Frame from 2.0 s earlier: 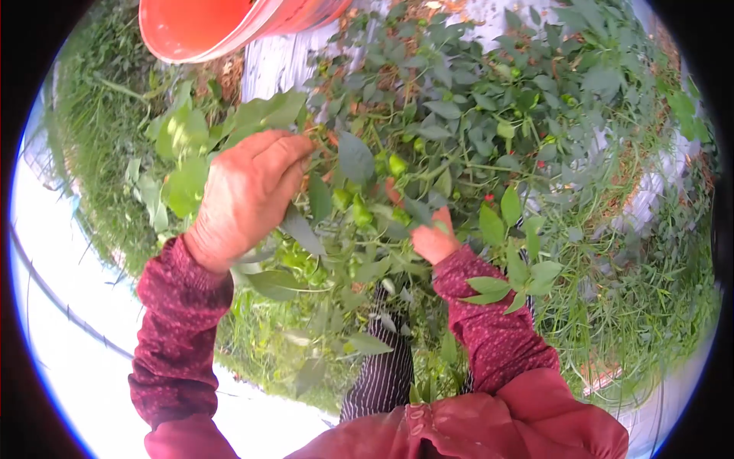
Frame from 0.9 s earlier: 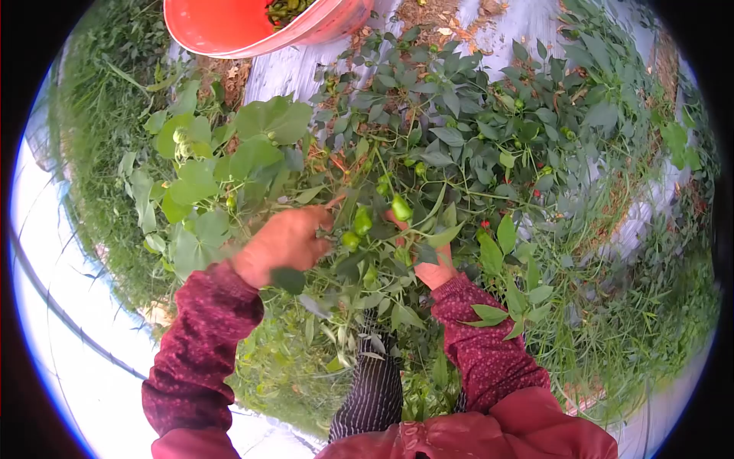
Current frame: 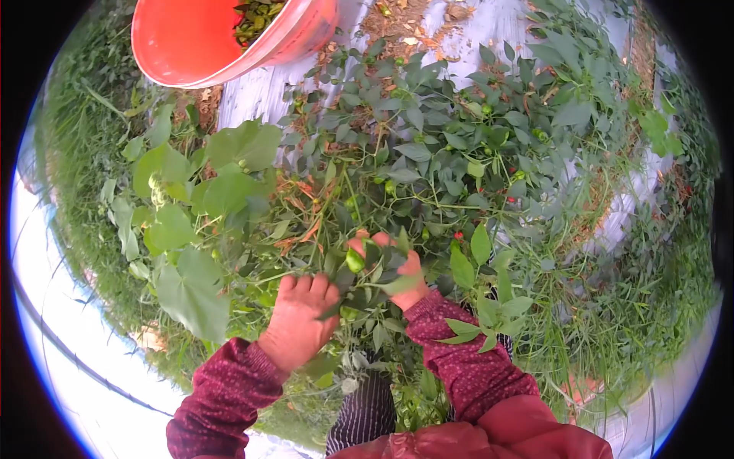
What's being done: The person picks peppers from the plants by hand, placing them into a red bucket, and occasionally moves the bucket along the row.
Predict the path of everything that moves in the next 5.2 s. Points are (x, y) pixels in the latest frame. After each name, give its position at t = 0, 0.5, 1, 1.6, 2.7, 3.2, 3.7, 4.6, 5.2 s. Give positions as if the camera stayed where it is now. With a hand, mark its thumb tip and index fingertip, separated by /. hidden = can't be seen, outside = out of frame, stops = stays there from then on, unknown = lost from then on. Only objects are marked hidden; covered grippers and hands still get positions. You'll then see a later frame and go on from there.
left hand: (328, 311)/(328, 293) (313, 179)/(320, 165) (397, 191)/(379, 189) (395, 200)/(383, 194) (359, 181)/(361, 174) (326, 137)/(314, 145) (335, 147)/(335, 141) (326, 210)/(325, 185) (341, 227)/(339, 202)
right hand: (362, 260)/(356, 242) (371, 282)/(365, 259) (368, 284)/(364, 270) (369, 286)/(368, 274) (368, 291)/(353, 254) (366, 279)/(350, 240) (365, 279)/(350, 240) (385, 261)/(373, 235) (409, 169)/(399, 157)

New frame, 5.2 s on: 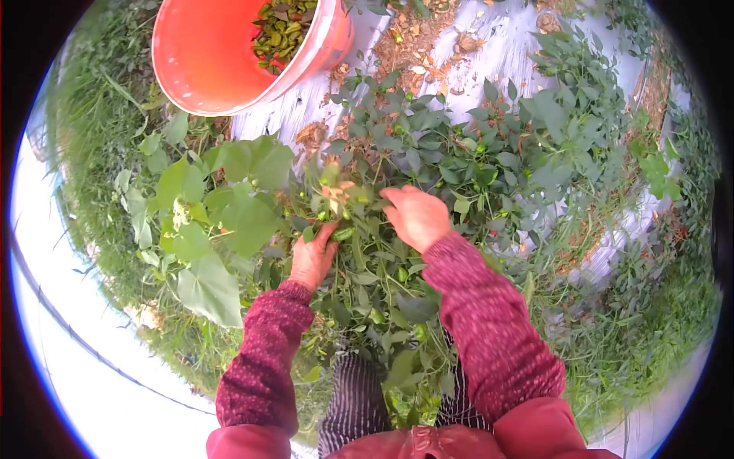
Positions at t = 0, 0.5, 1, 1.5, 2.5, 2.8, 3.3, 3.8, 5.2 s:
handful of green peppers: hidden hidden hidden (299, 227) (151, 114) hidden hidden hidden hidden
handful of green peppers: hidden hidden (359, 254) (368, 284) (203, 103) hidden hidden hidden hidden
left hand: (335, 246)/(335, 225) (336, 252)/(341, 230) (324, 252)/(334, 232) (303, 242)/(309, 221) (152, 135)/(165, 102) (142, 78)/(155, 61) (382, 144)/(377, 142) (373, 168)/(371, 155) (374, 208)/(384, 202)
right hand: (395, 207)/(389, 195) (367, 232)/(373, 213) (349, 282)/(358, 259) (359, 265)/(359, 248) (184, 69)/(217, 57) (227, 79)/(274, 51) (360, 264)/(361, 242) (410, 225)/(410, 214) (400, 219)/(403, 210)

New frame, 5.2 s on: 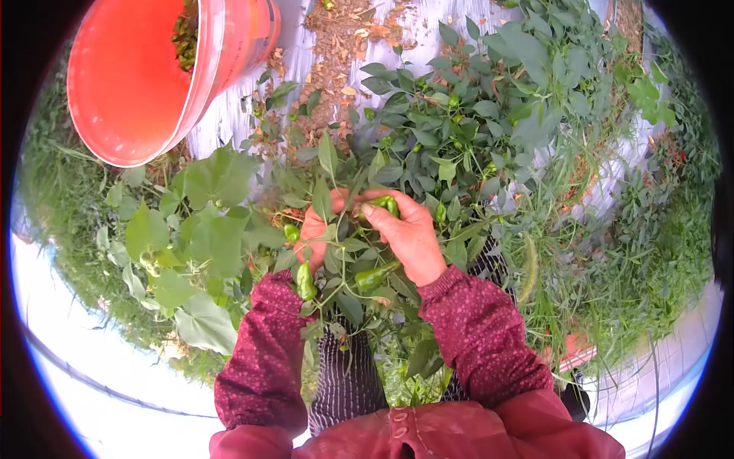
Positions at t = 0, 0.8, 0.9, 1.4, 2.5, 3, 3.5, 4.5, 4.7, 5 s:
handful of green peppers: (382, 207) (398, 210) (403, 209) (468, 186) (391, 285) (449, 263) (392, 263) (446, 197) (449, 192) (461, 189)
left hand: (338, 204)/(349, 193) (360, 238)/(368, 210) (360, 244)/(372, 222) (346, 236)/(356, 226) (329, 225)/(340, 199) (316, 224)/(326, 200) (342, 242)/(348, 225) (295, 185)/(295, 167) (425, 234)/(422, 211) (427, 234)/(419, 226)
right hand: (369, 210)/(371, 197) (382, 204)/(387, 202) (381, 205)/(386, 202) (469, 169)/(464, 176) (377, 314)/(370, 289) (427, 301)/(412, 280) (386, 288)/(367, 250) (459, 172)/(439, 167) (466, 167)/(448, 158) (480, 167)/(462, 154)

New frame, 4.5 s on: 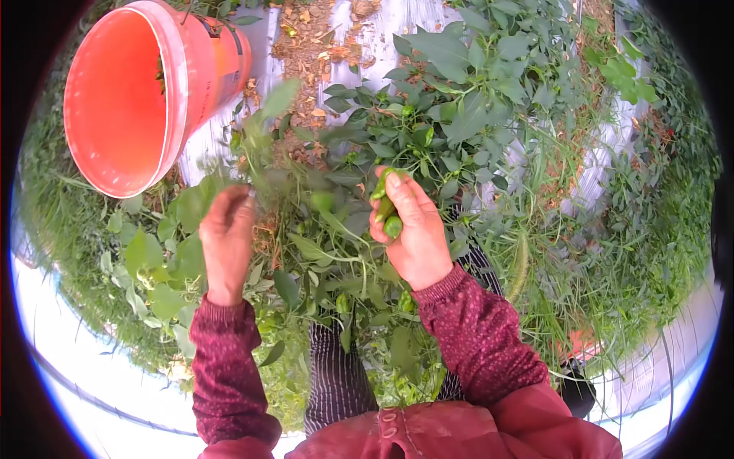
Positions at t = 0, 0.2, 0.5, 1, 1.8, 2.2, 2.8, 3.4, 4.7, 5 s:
handful of green peppers: (388, 204) (390, 200) (402, 195) (400, 197) (365, 228) (386, 211) (368, 232) (356, 247) hidden (353, 241)
handful of green peppers: hidden hidden hidden hidden hidden (349, 164) (349, 164) (352, 192) hidden (319, 188)
left hand: (257, 206)/(256, 190) (363, 241)/(361, 220) (376, 241)/(371, 235) (319, 234)/(323, 236) (338, 178)/(348, 169) (342, 222)/(346, 211) (322, 265)/(341, 243) (334, 207)/(351, 194) (335, 273)/(330, 262) (321, 213)/(326, 201)
right hand: (395, 180)/(380, 178) (401, 174)/(390, 168) (417, 172)/(402, 162) (429, 170)/(401, 165) (368, 206)/(353, 205) (386, 189)/(376, 191) (360, 268)/(365, 255) (356, 279)/(363, 266) (364, 266)/(355, 257) (357, 267)/(345, 253)

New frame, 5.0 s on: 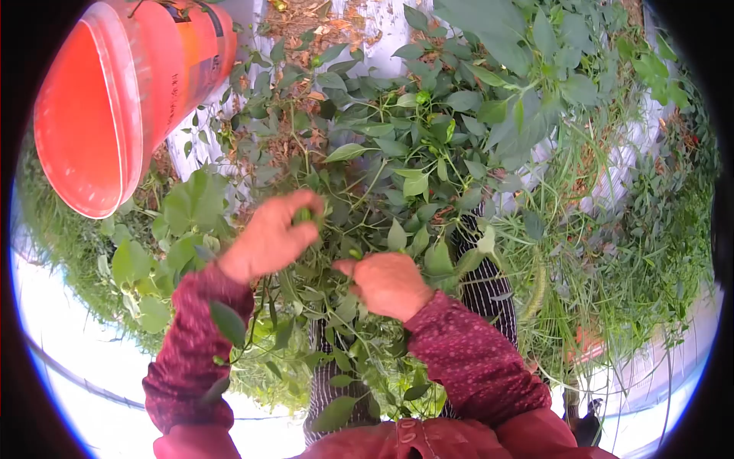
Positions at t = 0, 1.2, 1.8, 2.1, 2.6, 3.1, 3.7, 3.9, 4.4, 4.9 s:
handful of green peppers: (356, 255) (349, 259) hidden hidden hidden (361, 238) (31, 175) hidden hidden hidden
handful of green peppers: (304, 215) hidden (350, 225) (352, 248) (252, 209) (170, 251) hidden hidden hidden hidden
left hand: (314, 229)/(320, 212) (338, 138)/(329, 131) (350, 239)/(347, 214) (354, 260)/(356, 237) (271, 209)/(274, 187) (231, 230)/(229, 197) unknown
right hand: (359, 286)/(346, 268) (352, 289)/(349, 272) (359, 249)/(358, 203) (369, 260)/(358, 235) (371, 251)/(355, 219) (363, 244)/(358, 200) (32, 205)/(59, 161) (101, 204)/(110, 155) (329, 312)/(320, 292) (333, 321)/(326, 298)

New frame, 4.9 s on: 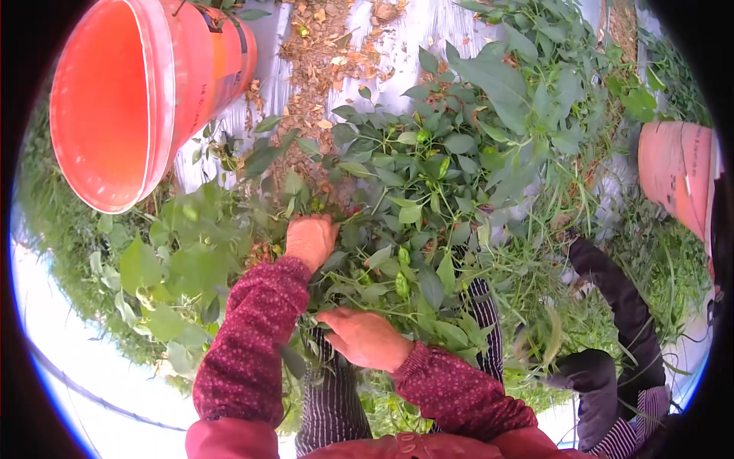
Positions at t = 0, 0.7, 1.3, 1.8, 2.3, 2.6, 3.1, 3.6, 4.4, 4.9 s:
handful of green peppers: hidden hidden hidden hidden (458, 271) (483, 301) (453, 291) (425, 349) hidden hidden
left hand: (334, 226)/(326, 219) (402, 184)/(407, 170) (411, 291)/(427, 272) (409, 319)/(431, 299) (411, 317)/(435, 301) (415, 313)/(438, 296) (419, 306)/(436, 287) (420, 312)/(440, 288) (414, 310)/(433, 283) (403, 334)/(416, 318)
right hand: (333, 337)/(327, 316) (350, 327)/(340, 311) (368, 370)/(357, 362) (483, 276)/(477, 270) (448, 281)/(463, 262) (467, 309)/(471, 294) (448, 303)/(458, 289) (418, 358)/(426, 348) (460, 320)/(465, 299) (425, 362)/(432, 351)

